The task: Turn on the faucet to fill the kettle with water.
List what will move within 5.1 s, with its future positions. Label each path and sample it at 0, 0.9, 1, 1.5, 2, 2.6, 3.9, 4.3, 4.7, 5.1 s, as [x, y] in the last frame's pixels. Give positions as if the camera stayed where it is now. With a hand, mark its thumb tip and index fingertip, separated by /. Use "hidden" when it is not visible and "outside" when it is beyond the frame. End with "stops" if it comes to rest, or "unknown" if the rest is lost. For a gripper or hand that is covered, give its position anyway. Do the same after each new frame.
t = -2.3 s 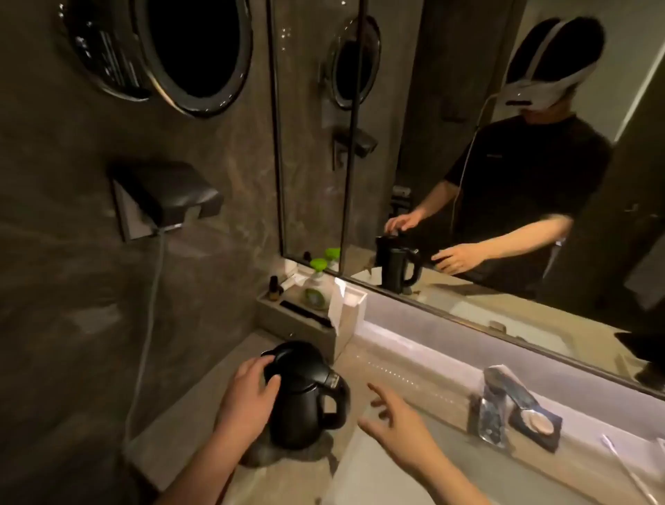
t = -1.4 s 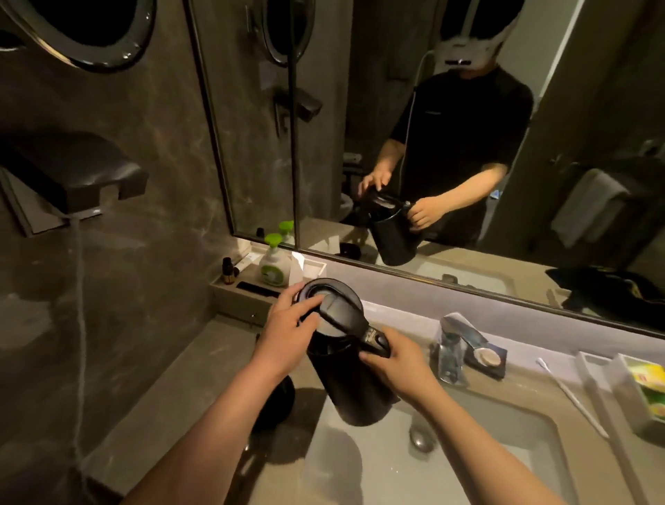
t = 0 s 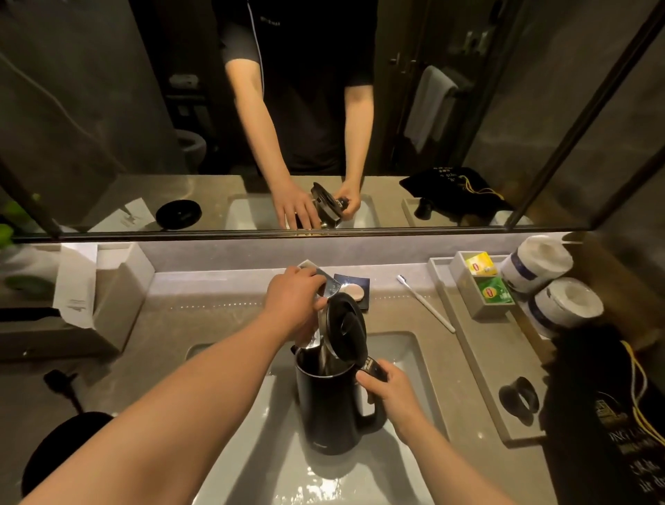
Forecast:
left hand: [324, 294]/[323, 285] [307, 291]/[318, 276] [306, 292]/[319, 277] [305, 297]/[319, 276] stops
right hand: [356, 376]/[359, 376] [347, 368]/[348, 367] [347, 367]/[348, 367] [346, 366]/[347, 364] [345, 368]/[348, 370] stops

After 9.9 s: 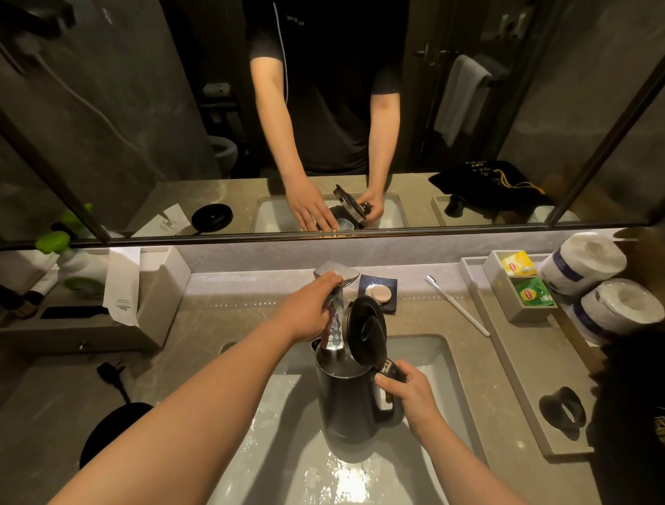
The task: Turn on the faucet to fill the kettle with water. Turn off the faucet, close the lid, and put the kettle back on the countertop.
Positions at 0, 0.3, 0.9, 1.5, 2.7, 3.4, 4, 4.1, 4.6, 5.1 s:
black electric kettle: [350, 385] [350, 386] [351, 386] [351, 388] [374, 411] [337, 421] [153, 448] [114, 454] [41, 451] [38, 458]
left hand: [331, 307]/[341, 272] [329, 306]/[340, 271] [326, 304]/[343, 274] [326, 311]/[345, 274] [352, 348]/[357, 327] [295, 374]/[297, 332] [73, 429]/[83, 414] [34, 442]/[51, 421] outside outside
right hand: [375, 378]/[378, 377] [374, 378]/[376, 376] [375, 380]/[378, 377] [373, 381]/[376, 379] [406, 412]/[406, 402] [384, 404]/[384, 391] [194, 414]/[216, 403] [158, 423]/[183, 407] [104, 418]/[111, 410] [97, 429]/[89, 422]

